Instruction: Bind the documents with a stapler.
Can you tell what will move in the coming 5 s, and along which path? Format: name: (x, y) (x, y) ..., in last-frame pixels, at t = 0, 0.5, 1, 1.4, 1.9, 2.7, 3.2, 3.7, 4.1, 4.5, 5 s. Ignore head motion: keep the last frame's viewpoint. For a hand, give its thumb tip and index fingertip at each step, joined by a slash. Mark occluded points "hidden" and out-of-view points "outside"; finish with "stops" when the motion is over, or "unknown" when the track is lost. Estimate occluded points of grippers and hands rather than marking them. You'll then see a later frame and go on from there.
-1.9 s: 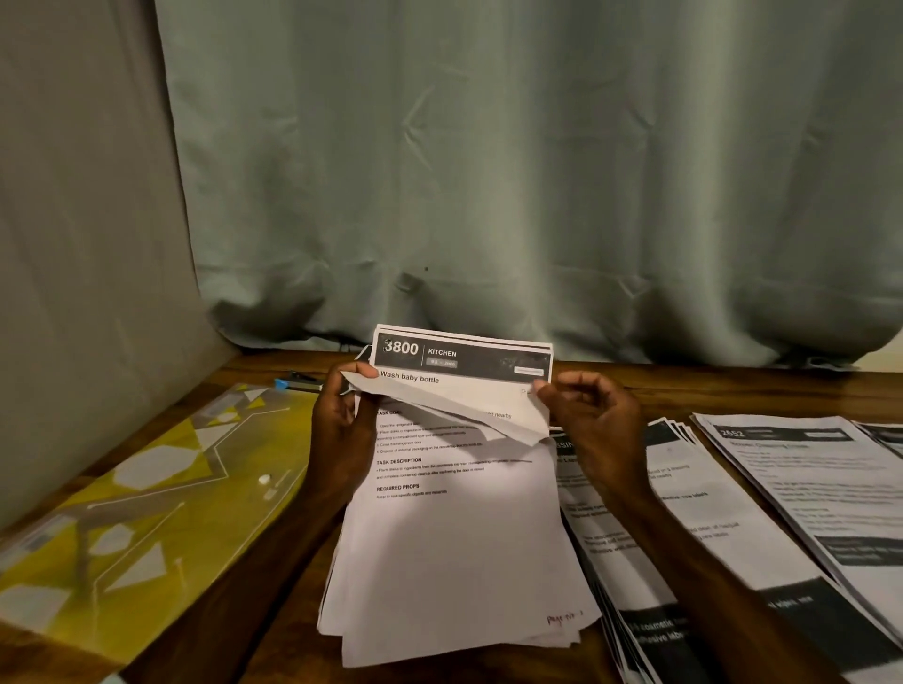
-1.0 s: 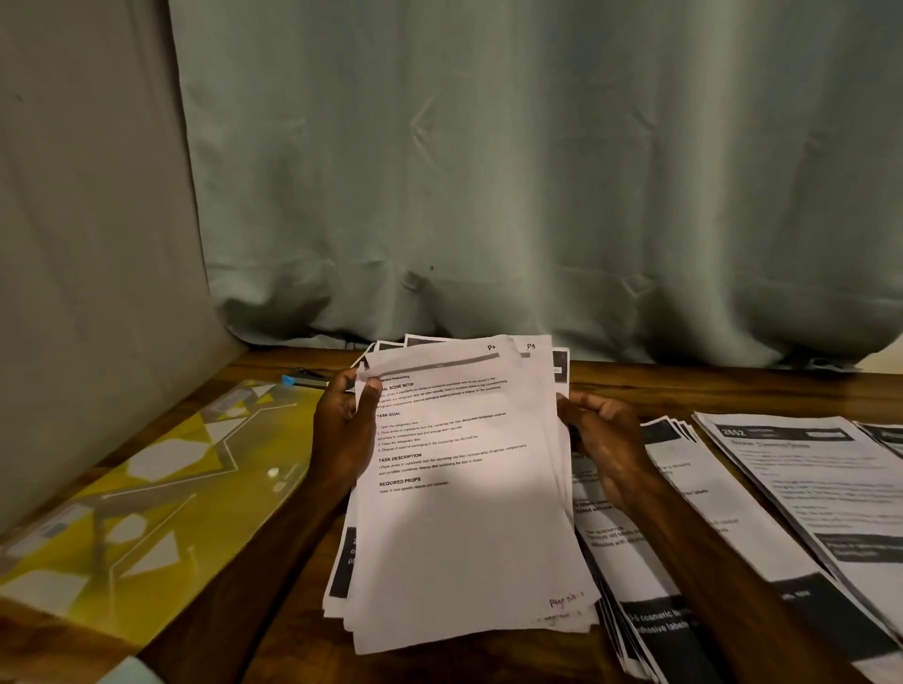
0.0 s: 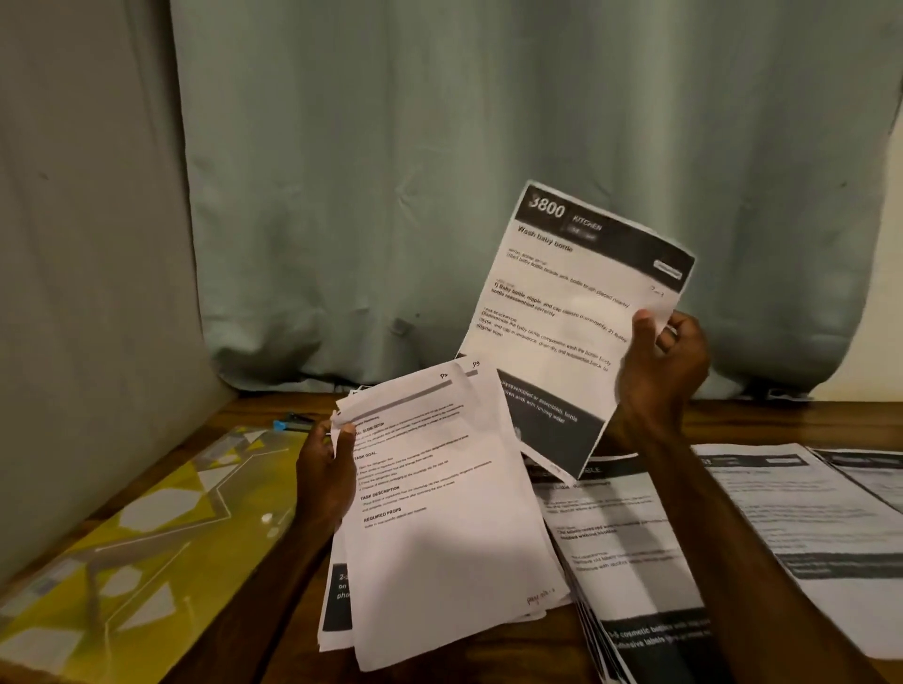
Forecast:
stack of printed documents: (440, 511) (429, 509) (364, 528) (441, 512) (443, 513) (440, 514) (440, 511) (447, 514) (458, 509) (458, 507) (453, 521)
printed sheet headed 3800 Kitchen: (571, 329) (601, 363) (470, 484) (451, 511) (450, 520) (444, 521) (444, 517) (446, 527) (452, 542) stops
left hand: (349, 423)/(347, 421) (332, 439)/(317, 434) (352, 427)/(348, 424) (345, 418)/(335, 405) (343, 424)/(342, 404) (374, 421)/(354, 403) (369, 422)/(354, 407) (382, 421)/(376, 415) (389, 449)/(385, 441) (391, 456)/(389, 447) (410, 436)/(391, 426)
right hand: (646, 308)/(653, 310) (670, 390)/(673, 396) (524, 413)/(528, 412) (490, 436)/(497, 413) (488, 442)/(505, 417) (475, 454)/(484, 438) (535, 388)/(507, 401) (509, 425)/(507, 419) (530, 402)/(533, 397) (541, 392)/(548, 388) (537, 404)/(525, 398)

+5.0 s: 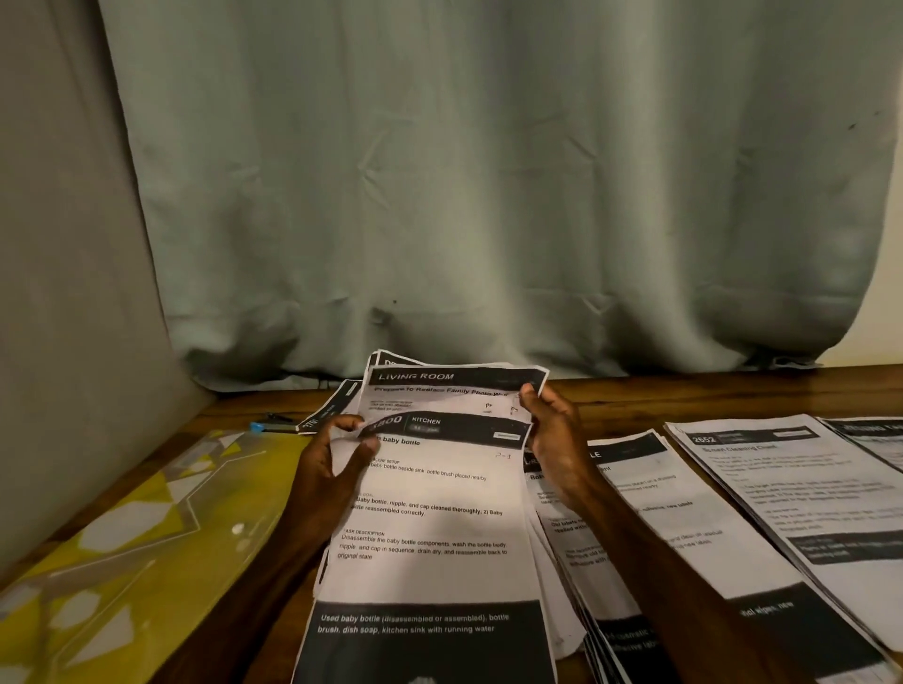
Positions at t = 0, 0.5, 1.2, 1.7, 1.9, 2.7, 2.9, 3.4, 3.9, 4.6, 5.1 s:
stack of printed documents: (435, 522) (421, 516) (422, 516) (416, 518) (417, 521) (404, 510) (401, 503) (402, 496) (404, 497) (410, 498) (411, 509)
printed sheet headed 3800 Kitchen: (430, 547) (420, 523) (421, 537) (413, 542) (413, 545) (401, 526) (400, 517) (401, 506) (406, 514) (412, 523) (410, 534)
left hand: (383, 434)/(364, 424) (357, 421)/(348, 419) (366, 442)/(354, 421) (377, 442)/(370, 431) (371, 453)/(373, 426) (358, 442)/(356, 425) (353, 436)/(347, 419) (349, 433)/(339, 421) (357, 432)/(322, 392) (349, 438)/(340, 425) (349, 433)/(341, 431)
right hand: (522, 390)/(509, 384) (512, 384)/(476, 393) (466, 447)/(470, 417) (517, 406)/(519, 391) (505, 406)/(523, 395) (493, 429)/(497, 425) (497, 440)/(494, 434) (453, 487)/(463, 424) (451, 444)/(453, 422) (471, 459)/(462, 438) (485, 414)/(485, 402)

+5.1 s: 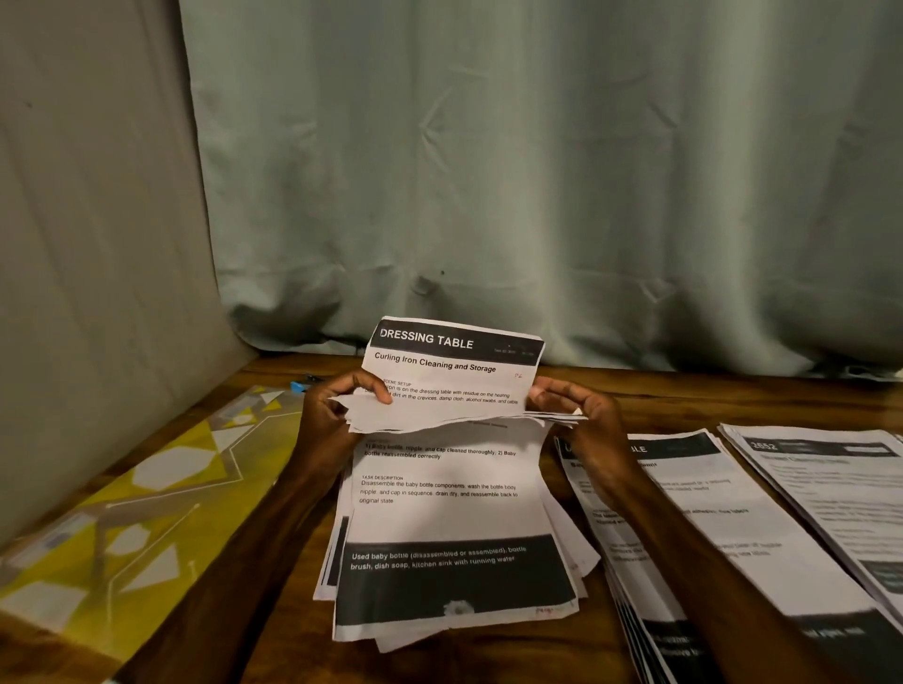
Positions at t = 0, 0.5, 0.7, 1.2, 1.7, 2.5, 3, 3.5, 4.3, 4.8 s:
stack of printed documents: (451, 482) (452, 488) (450, 487) (447, 486) (407, 497) (394, 491) (405, 496) (421, 488) (384, 498) (384, 495)
printed sheet headed 3800 Kitchen: (450, 508) (449, 516) (447, 515) (443, 512) (403, 511) (391, 502) (401, 507) (417, 491) (380, 505) (381, 502)
printed sheet headed 2701 Living Room: hidden hidden hidden hidden (476, 382) (476, 382) (476, 382) (476, 382) (476, 382) (447, 382)
left hand: (398, 399)/(387, 397) (393, 394)/(389, 396) (396, 394)/(389, 396) (395, 394)/(387, 396) (374, 420)/(363, 402) (355, 385)/(327, 383) (372, 398)/(339, 377) (396, 401)/(374, 372) (361, 416)/(362, 388) (358, 414)/(361, 385)
right hand: (534, 394)/(533, 382) (533, 401)/(537, 391) (534, 403)/(541, 391) (531, 407)/(542, 396) (508, 449)/(502, 428) (464, 489)/(470, 428) (482, 423)/(487, 403) (510, 412)/(512, 394) (537, 398)/(530, 383) (488, 427)/(494, 415)

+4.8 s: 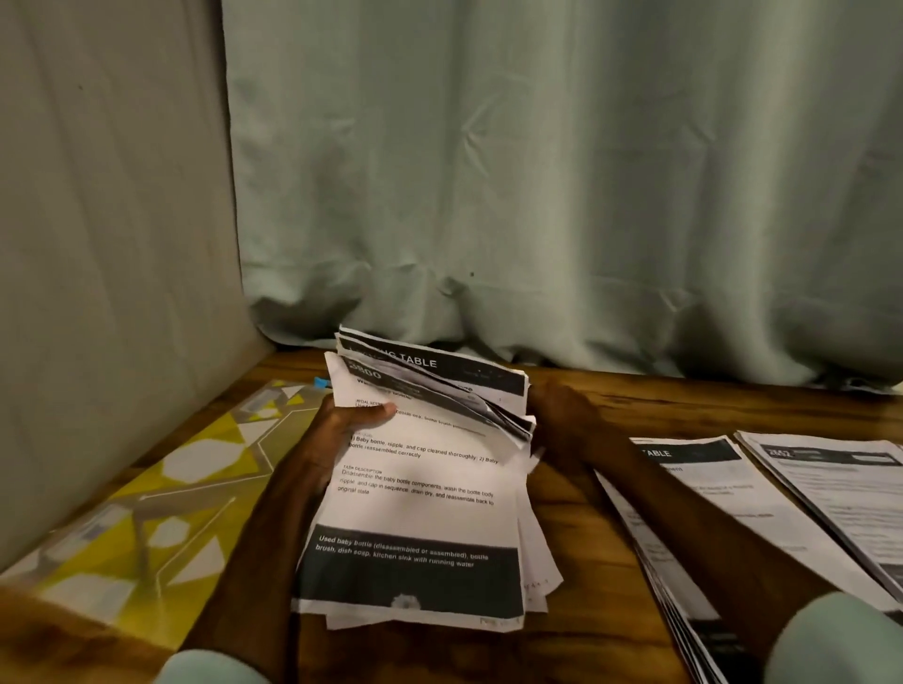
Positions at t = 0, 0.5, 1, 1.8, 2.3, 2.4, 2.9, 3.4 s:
stack of printed documents: (423, 494) (428, 516) stops
printed sheet headed 3800 Kitchen: (420, 501) (424, 523) stops
printed sheet headed 2701 Living Room: (511, 386) (481, 385) (482, 379) (524, 384) (518, 373) (520, 374) (521, 375) (521, 384)
left hand: (400, 414)/(398, 384) (413, 430)/(416, 398) (412, 425)/(398, 394) (411, 428)/(414, 392) stops
right hand: (518, 429)/(522, 417) (519, 438)/(537, 402) (520, 398)/(521, 390) (564, 423)/(556, 401) (564, 421)/(554, 398) (563, 421)/(554, 398) (563, 424)/(555, 400) (563, 429)/(555, 406)

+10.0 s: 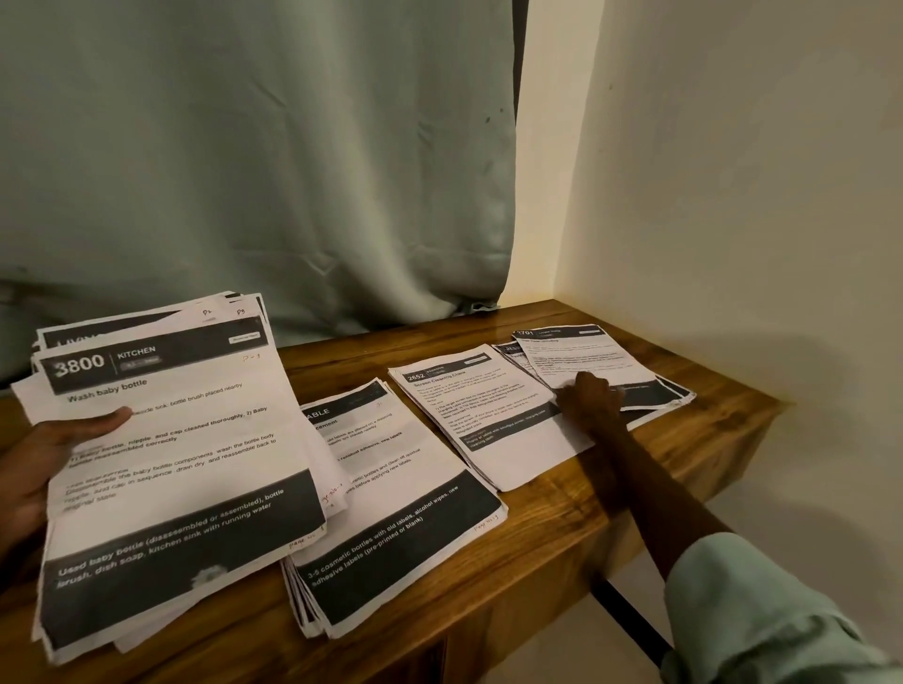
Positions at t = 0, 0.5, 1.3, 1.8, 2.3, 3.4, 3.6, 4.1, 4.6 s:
stack of printed documents: hidden (185, 459) (177, 413) (171, 356) (34, 368) outside outside outside outside
printed sheet headed 3800 Kitchen: hidden (186, 466) (180, 420) (175, 368) (43, 383) outside outside outside outside

